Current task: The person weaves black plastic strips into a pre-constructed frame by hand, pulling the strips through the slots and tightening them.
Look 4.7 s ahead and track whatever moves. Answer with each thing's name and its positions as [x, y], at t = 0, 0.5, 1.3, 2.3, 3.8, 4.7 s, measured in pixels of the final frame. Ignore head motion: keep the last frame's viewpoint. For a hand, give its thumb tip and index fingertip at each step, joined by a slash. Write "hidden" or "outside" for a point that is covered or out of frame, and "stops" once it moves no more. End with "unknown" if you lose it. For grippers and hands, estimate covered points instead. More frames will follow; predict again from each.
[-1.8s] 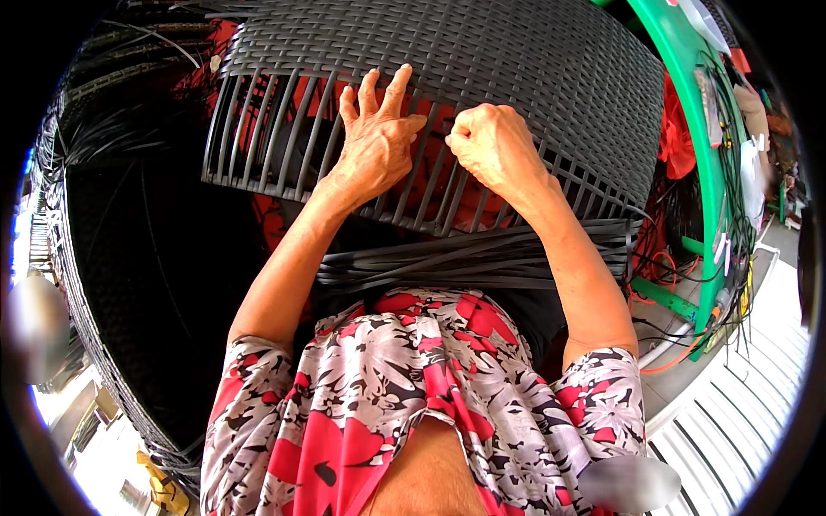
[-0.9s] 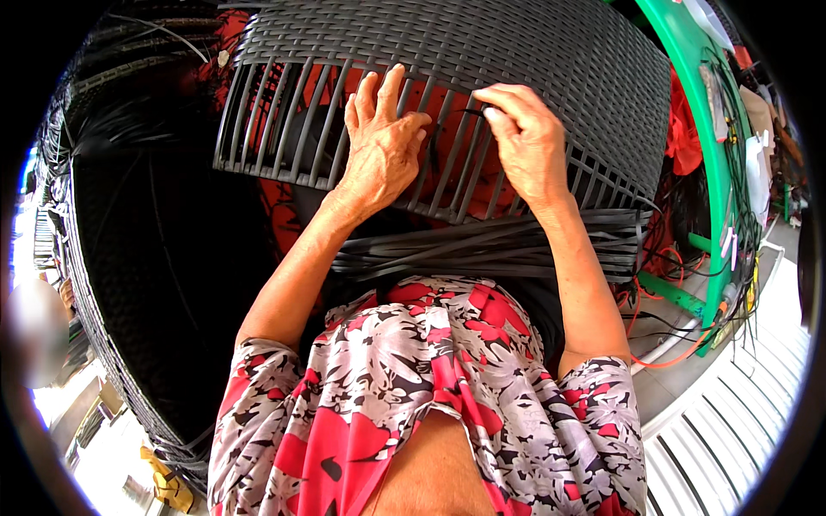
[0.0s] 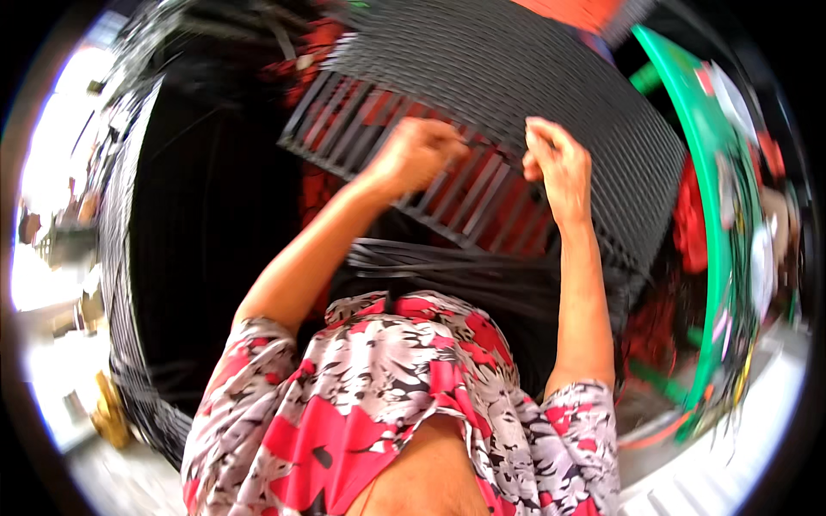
black plastic weaving strip: [503, 154] [503, 187] [503, 172] [542, 205] [495, 172] [466, 158]
left hand: [459, 149]/[459, 153] [417, 145]/[402, 145] [447, 163]/[465, 152] [451, 164]/[456, 157] [393, 128]/[397, 120] [363, 104]/[365, 97]
right hand: [531, 138]/[529, 128] [549, 190]/[542, 190] [512, 179]/[511, 182] [464, 164]/[464, 150] [413, 123]/[415, 113] [367, 109]/[368, 102]

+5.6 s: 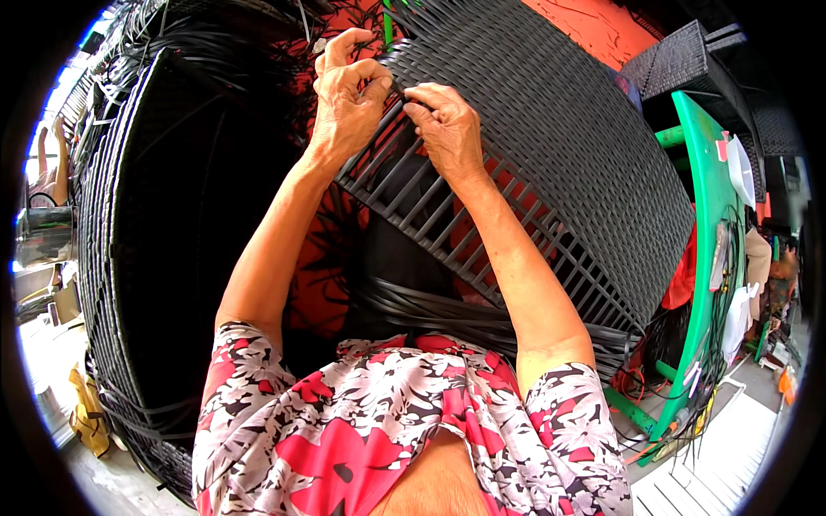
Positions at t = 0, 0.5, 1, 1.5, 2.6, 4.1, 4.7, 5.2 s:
black plastic weaving strip: [503, 200] [492, 190] [516, 213] [476, 199] [464, 180] [495, 203] [514, 211] [511, 208]
left hand: [384, 83]/[386, 78] [384, 112]/[378, 98] [382, 97]/[382, 101] [349, 77]/[349, 80] [265, 16]/[258, 18] [339, 70]/[339, 75] [305, 62]/[306, 68] [305, 67]/[304, 73]
right hand: [403, 106]/[408, 98] [412, 116]/[415, 121] [405, 112]/[411, 111] [354, 93]/[359, 86] [393, 96]/[385, 94] [587, 294]/[591, 290] [622, 323]/[628, 318] [618, 317]/[620, 315]

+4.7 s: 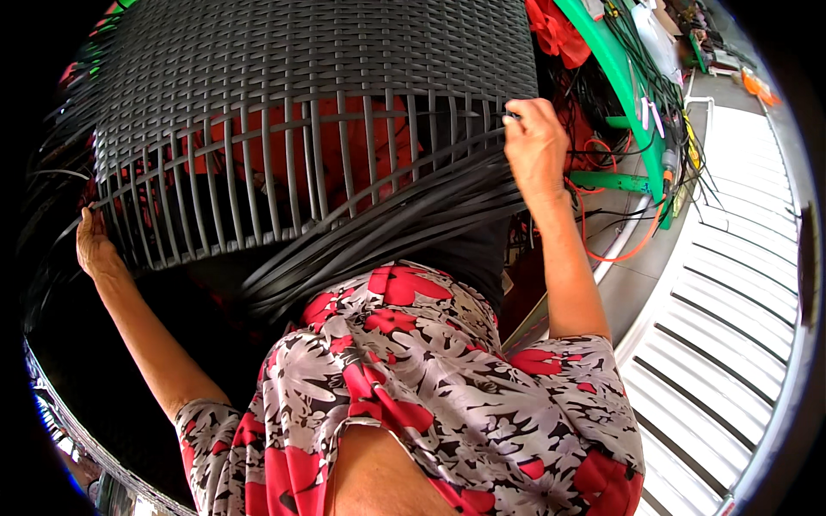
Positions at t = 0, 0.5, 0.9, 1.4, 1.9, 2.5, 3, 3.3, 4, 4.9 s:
black plastic weaving strip: [290, 125] [290, 125] [291, 125] [294, 123] [293, 127] [286, 130] [296, 125] [276, 128] [243, 118] [208, 128]
left hand: [84, 210]/[90, 210] [85, 213]/[90, 216] [88, 212]/[93, 219] [89, 210]/[95, 213] [74, 195]/[78, 196] [77, 190]/[81, 188] [77, 198]/[82, 192] [80, 195]/[84, 191] [86, 190]/[88, 198] [90, 189]/[92, 196]
right hand: [510, 118]/[512, 109] [511, 112]/[513, 109] [518, 114]/[525, 119] [524, 122]/[524, 122] [520, 137]/[521, 129] [481, 112]/[484, 108] [483, 168]/[489, 169] [443, 145]/[439, 126] [296, 136]/[293, 117] [223, 131]/[221, 118]

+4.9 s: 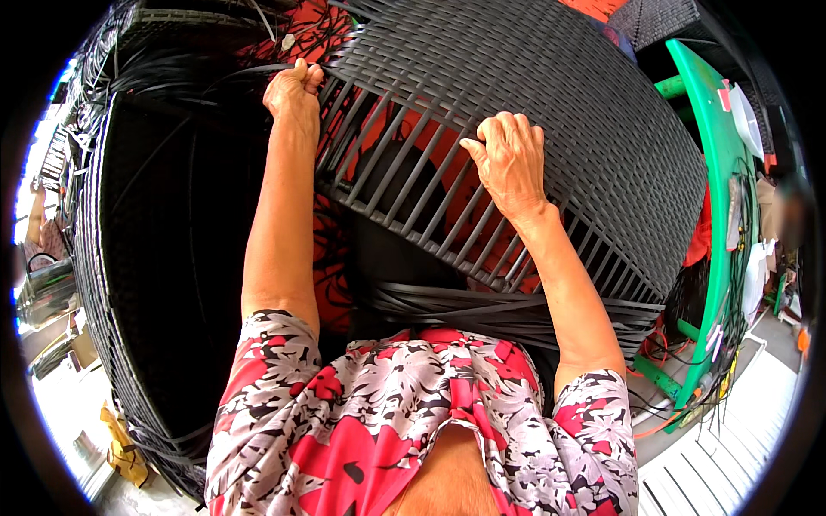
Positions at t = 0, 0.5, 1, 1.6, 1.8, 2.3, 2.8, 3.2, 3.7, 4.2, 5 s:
black plastic weaving strip: [454, 126] [440, 135] [492, 159] [485, 145] [479, 131] hidden hidden hidden hidden hidden hidden
black plastic weaving strip: hidden hidden hidden hidden hidden hidden [609, 300] [651, 299] [375, 279] [623, 365] [605, 359]
left hand: [301, 58]/[296, 65] [304, 58]/[297, 64] [287, 56]/[290, 60] [282, 44]/[283, 51] [282, 51]/[277, 63] [542, 197]/[539, 192] [633, 294]/[631, 284] [634, 284]/[621, 282] [327, 283]/[306, 284] [593, 346]/[587, 344] [595, 348]/[595, 344]
right hand: [470, 144]/[483, 137] [395, 114]/[412, 62] [449, 127]/[486, 78] [601, 219]/[641, 208] [610, 239]/[640, 232] [639, 302]/[648, 299] [611, 318]/[630, 313] [663, 316]/[676, 309] [439, 295]/[453, 268] [689, 389]/[697, 386] [615, 375]/[615, 372]

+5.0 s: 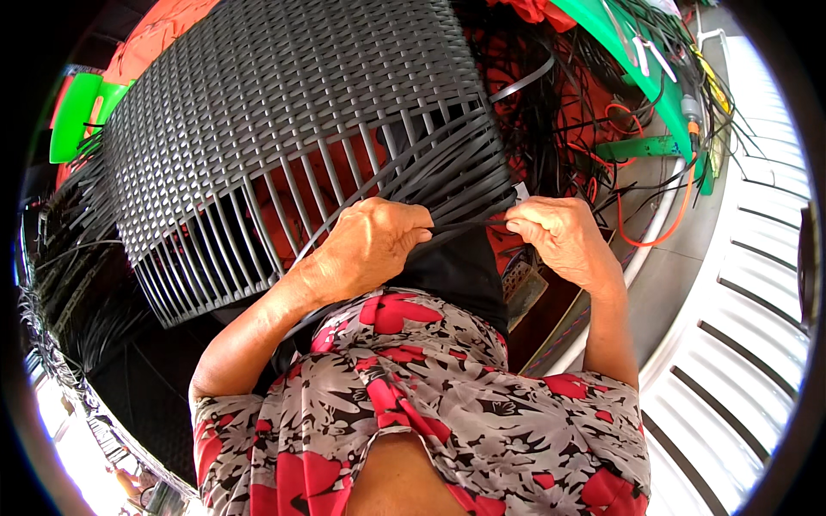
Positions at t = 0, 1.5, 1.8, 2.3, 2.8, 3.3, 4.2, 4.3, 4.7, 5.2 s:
black plastic weaving strip: [465, 224] [495, 114] [569, 116] [516, 110] [521, 108] [478, 108] [439, 123] [437, 121] [376, 151] [402, 138]
left hand: [423, 232]/[421, 228] [456, 123]/[449, 123] [451, 124]/[446, 125] [427, 133]/[431, 126] [417, 136]/[414, 132] [375, 156]/[375, 149] [344, 182]/[348, 165] [345, 180]/[348, 167] [311, 184]/[311, 174] [319, 194]/[320, 188]
right hand: [510, 223]/[511, 219] [512, 107]/[520, 115] [494, 113]/[498, 111] [447, 129]/[440, 117] [450, 125]/[452, 127] [420, 141]/[423, 131] [375, 163]/[375, 162] [374, 160]/[370, 159] [390, 130]/[383, 125] [337, 176]/[326, 164]

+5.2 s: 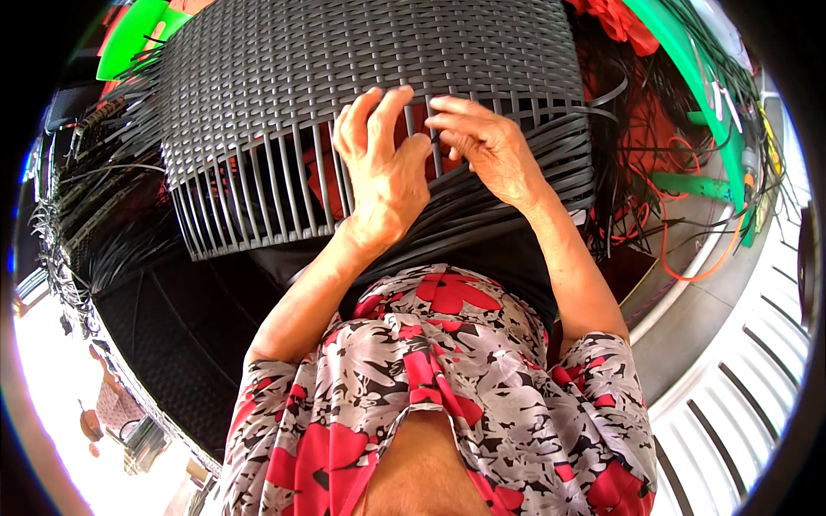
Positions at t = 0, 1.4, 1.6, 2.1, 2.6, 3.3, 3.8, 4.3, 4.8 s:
black plastic weaving strip: [516, 116] [478, 121] [459, 122] [443, 127] [406, 128] [387, 131] [382, 134] [351, 138] [332, 143]
left hand: [416, 149]/[421, 143] [364, 161]/[366, 148] [356, 164]/[354, 158] [322, 162]/[324, 143] [281, 167]/[280, 162] [278, 173]/[276, 163] [266, 171]/[268, 157] [234, 183]/[231, 171] [225, 178]/[220, 171]
right hand: [443, 135]/[432, 120] [386, 142]/[388, 137] [361, 153]/[356, 141] [348, 137]/[354, 143] [303, 150]/[307, 150] [288, 162]/[283, 153] [273, 161]/[278, 156] [246, 171]/[253, 166] [226, 171]/[223, 162]

